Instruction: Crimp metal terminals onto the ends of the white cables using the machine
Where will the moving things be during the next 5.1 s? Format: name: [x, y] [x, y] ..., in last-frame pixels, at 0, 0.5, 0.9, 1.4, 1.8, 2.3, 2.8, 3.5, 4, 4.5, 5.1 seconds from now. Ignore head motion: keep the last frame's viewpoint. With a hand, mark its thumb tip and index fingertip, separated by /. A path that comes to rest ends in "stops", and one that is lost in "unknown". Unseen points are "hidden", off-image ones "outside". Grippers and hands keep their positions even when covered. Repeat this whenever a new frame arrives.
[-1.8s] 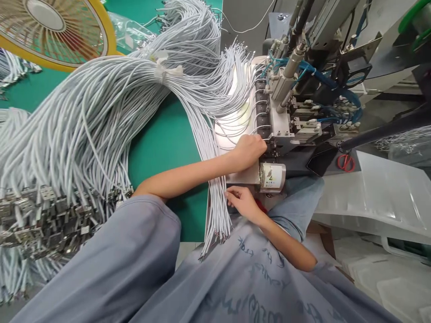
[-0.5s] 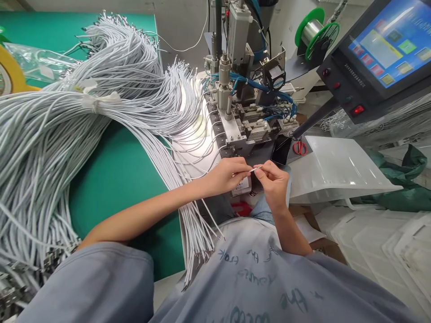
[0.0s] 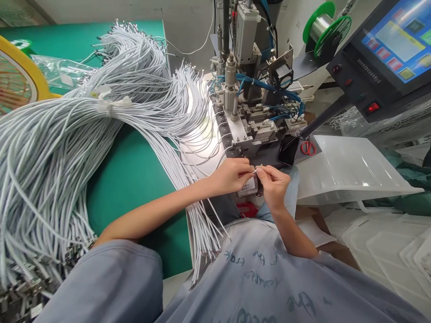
white cable: [255, 171] [252, 168] [253, 168] [252, 164] [248, 159] [245, 158] [245, 158] [240, 158] [232, 152] [225, 150] [225, 150]
white cable: hidden hidden hidden hidden hidden hidden hidden hidden [215, 215] [263, 183] [262, 180]
left hand: [252, 172]/[250, 179] [248, 170]/[251, 176] [253, 171]/[251, 177] [251, 169]/[251, 174] [239, 163]/[241, 168] [235, 161]/[242, 161] [235, 163]/[241, 161] [224, 162]/[225, 168] [221, 160]/[224, 161] [261, 185]/[264, 175] [261, 181]/[262, 186]
right hand: [257, 168]/[253, 172] [255, 165]/[253, 171] [256, 164]/[256, 158] [257, 161]/[256, 165] [251, 157]/[251, 160] [246, 156]/[247, 159] [245, 157]/[247, 159] [245, 153]/[248, 160] [215, 216]/[215, 218] [261, 185]/[267, 182] [272, 183]/[265, 180]

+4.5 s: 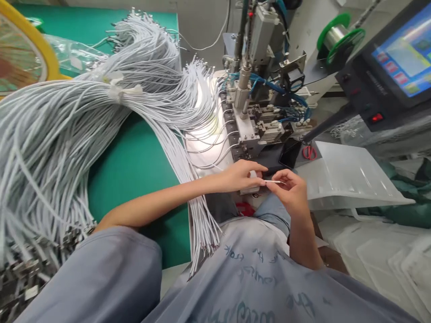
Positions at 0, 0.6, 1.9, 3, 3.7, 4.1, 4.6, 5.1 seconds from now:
white cable: [268, 181] [269, 177] [265, 170] [264, 165] [260, 162] [251, 155] stops
left hand: [267, 183]/[269, 174] [268, 178]/[267, 183] [253, 169]/[255, 174] [261, 167]/[262, 173] [255, 165]/[257, 171] [245, 157]/[246, 159] [241, 160]/[246, 159] [242, 160]/[245, 159]
right hand: [266, 183]/[272, 181] [279, 180]/[271, 177] [269, 170]/[269, 181] [271, 162]/[269, 162] [264, 158]/[262, 162] [252, 155]/[252, 157] stops

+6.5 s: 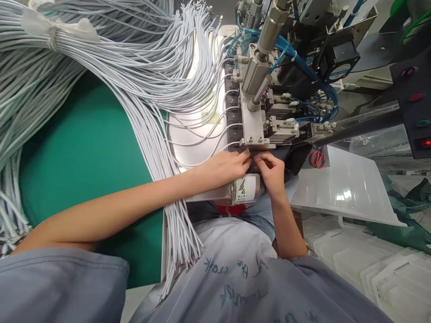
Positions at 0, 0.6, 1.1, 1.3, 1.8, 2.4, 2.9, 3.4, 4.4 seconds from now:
white cable: [252, 158] [252, 159] [251, 160] [248, 162] [247, 163] [239, 148] [234, 148] [229, 147] [229, 147]
white cable: hidden hidden hidden hidden hidden [183, 231] [206, 221] [274, 193] [265, 181]
left hand: [239, 165]/[244, 163] [240, 165]/[245, 162] [239, 165]/[242, 164] [229, 166]/[228, 172] [229, 166]/[229, 171] [224, 152]/[227, 156] [260, 181]/[253, 180] [260, 180]/[263, 185] [249, 172]/[249, 177]
right hand: [256, 158]/[253, 160] [254, 156]/[253, 160] [253, 155]/[256, 165] [253, 155]/[255, 165] [255, 166]/[245, 161] [180, 230]/[186, 222] [213, 215]/[206, 215] [274, 184]/[266, 179] [266, 174]/[262, 184]

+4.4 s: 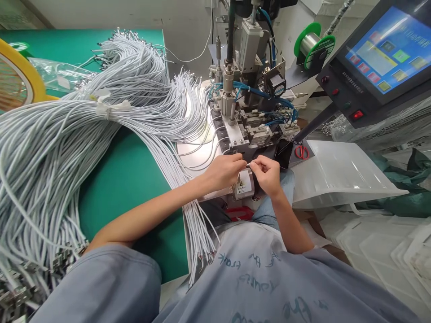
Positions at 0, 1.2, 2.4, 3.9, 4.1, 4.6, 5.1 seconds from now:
white cable: [248, 164] [243, 161] [228, 153] [223, 153] stops
white cable: hidden hidden [207, 218] [256, 188] [260, 180] [258, 178] [256, 175]
left hand: [239, 165]/[241, 170] [231, 165]/[239, 164] [219, 159]/[222, 162] [264, 193]/[264, 187] [260, 181]/[261, 186] [256, 180]/[258, 186] [252, 177]/[253, 184]
right hand: [250, 163]/[251, 172] [244, 159]/[244, 162] [206, 221]/[207, 223] [252, 194]/[251, 198] [264, 182]/[264, 179] [260, 178]/[257, 181] [258, 174]/[254, 177]

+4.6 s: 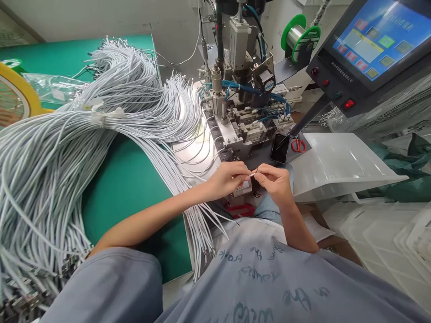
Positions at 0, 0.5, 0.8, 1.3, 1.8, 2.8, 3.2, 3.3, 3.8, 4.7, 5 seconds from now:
white cable: [252, 174] [250, 172] [247, 171] [248, 170] [247, 165] [237, 155] [236, 157] [236, 157] [236, 155] [222, 154] [224, 156]
left hand: [250, 176]/[253, 181] [246, 173]/[248, 180] [237, 172]/[241, 177] [253, 174]/[247, 179] [249, 170]/[248, 175] [233, 160]/[237, 163] [228, 162]/[236, 161] [226, 164]/[235, 161] [228, 164]/[234, 162] [215, 160]/[218, 162] [223, 164]/[223, 168]
right hand: [253, 174]/[251, 177] [252, 170]/[248, 173] [251, 170]/[252, 180] [250, 166]/[247, 167] [253, 164]/[250, 166] [239, 157]/[240, 159] [239, 157]/[239, 159] [239, 158]/[239, 159] [238, 155]/[238, 157] [231, 184]/[231, 188] [217, 204]/[216, 211]

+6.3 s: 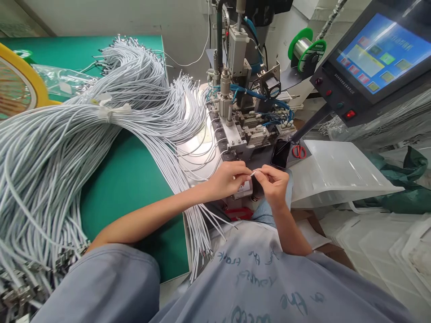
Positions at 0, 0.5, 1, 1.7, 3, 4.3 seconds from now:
white cable: [253, 173] [249, 170] [245, 161] [244, 163] [240, 159] [237, 161]
left hand: [249, 175]/[253, 180] [239, 171]/[242, 175] [241, 164]/[244, 169] [241, 165]/[241, 170] [232, 164]/[237, 165] [219, 165]/[221, 170]
right hand: [254, 171]/[251, 176] [251, 170]/[255, 180] [248, 163]/[244, 164] [247, 160]/[244, 164] [242, 159]/[241, 161] [245, 154]/[246, 161]

